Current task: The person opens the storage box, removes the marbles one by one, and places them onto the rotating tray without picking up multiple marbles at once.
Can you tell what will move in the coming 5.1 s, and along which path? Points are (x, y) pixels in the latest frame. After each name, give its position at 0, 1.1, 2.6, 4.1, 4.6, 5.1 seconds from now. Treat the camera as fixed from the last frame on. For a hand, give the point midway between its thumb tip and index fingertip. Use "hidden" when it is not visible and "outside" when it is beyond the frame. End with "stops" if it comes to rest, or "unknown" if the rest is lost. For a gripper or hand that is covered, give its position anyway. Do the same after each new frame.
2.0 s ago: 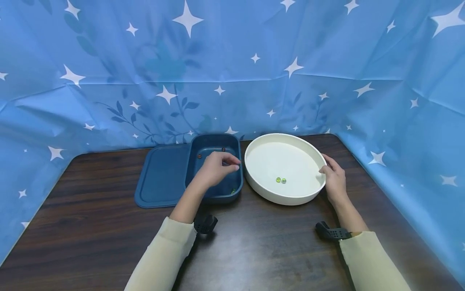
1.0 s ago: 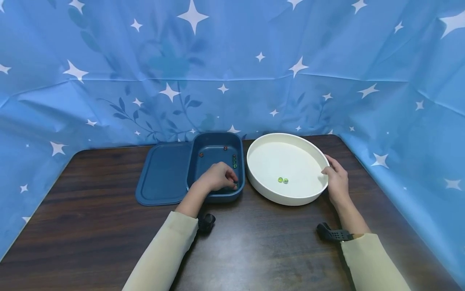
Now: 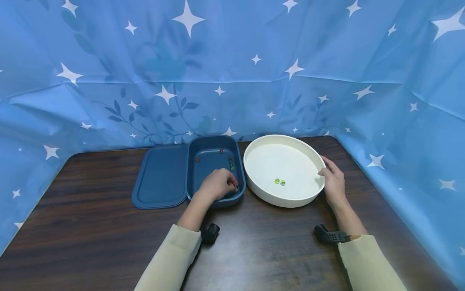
green glass marble: (236, 188) (257, 168) (274, 175) (274, 179) stops
left hand: (240, 189) (262, 169) (279, 173) (240, 198) (238, 191) (234, 185)

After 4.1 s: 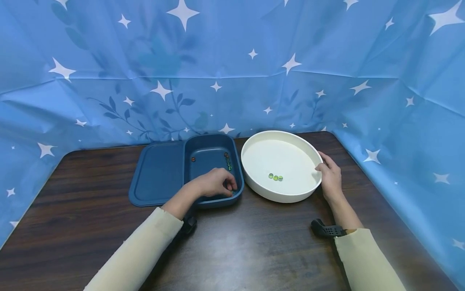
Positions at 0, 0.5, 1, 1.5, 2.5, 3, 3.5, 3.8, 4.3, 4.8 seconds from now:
green glass marble: hidden (232, 186) (228, 180) (232, 173) (266, 163) (270, 168) stops
left hand: (237, 194) (236, 187) (232, 182) (237, 174) (271, 164) (273, 168) (273, 171) (273, 170) (272, 167) (254, 155)

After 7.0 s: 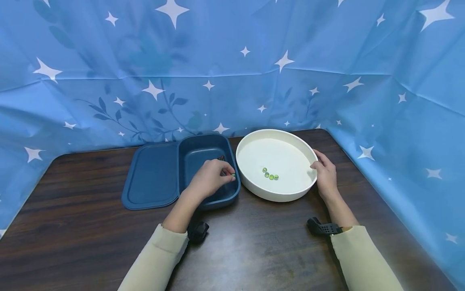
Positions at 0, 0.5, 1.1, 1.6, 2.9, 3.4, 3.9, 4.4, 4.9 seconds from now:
green glass marble: (233, 177) (246, 167) (261, 161) (262, 165) stops
left hand: (239, 177) (251, 167) (266, 162) (266, 164) (262, 155) (239, 152) (231, 149) (227, 148) (223, 154)

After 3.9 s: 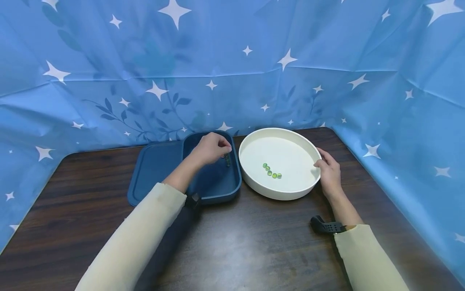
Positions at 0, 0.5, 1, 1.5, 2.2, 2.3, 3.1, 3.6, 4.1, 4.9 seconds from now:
reddish-brown glass marble: hidden hidden (224, 152) (225, 155) (239, 146) (246, 148) (272, 156) (272, 161) stops
left hand: (234, 149) (231, 148) (227, 153) (227, 155) (243, 146) (250, 148) (277, 157) (276, 162) (273, 161) (271, 146)

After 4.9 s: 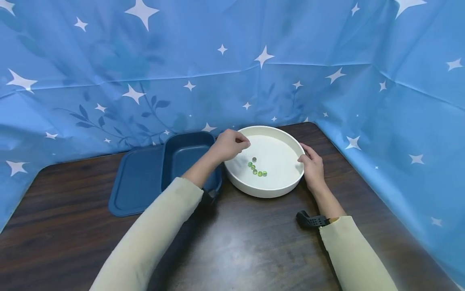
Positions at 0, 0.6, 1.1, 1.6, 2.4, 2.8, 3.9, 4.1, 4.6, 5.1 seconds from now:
teal glass marble: hidden (211, 166) (211, 166) (211, 166) (211, 165) (209, 164) (222, 144) (236, 146) (252, 149) (254, 156)
left hand: (253, 144) (212, 151) (213, 154) (216, 164) (216, 163) (213, 164) (227, 144) (240, 146) (256, 150) (258, 155)

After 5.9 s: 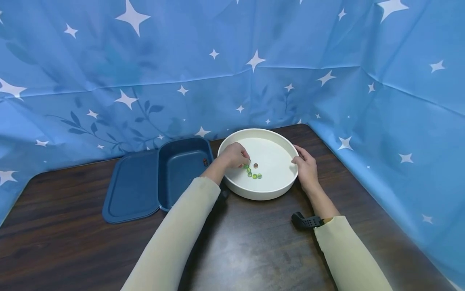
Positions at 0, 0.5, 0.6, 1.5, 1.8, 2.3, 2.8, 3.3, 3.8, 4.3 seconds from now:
reddish-brown glass marble: hidden hidden hidden (204, 162) (204, 162) (205, 163) (205, 161) (214, 151) (241, 154) (243, 156)
left hand: (252, 163) (254, 152) (253, 146) (204, 159) (206, 157) (208, 163) (209, 162) (217, 153) (244, 155) (247, 157)

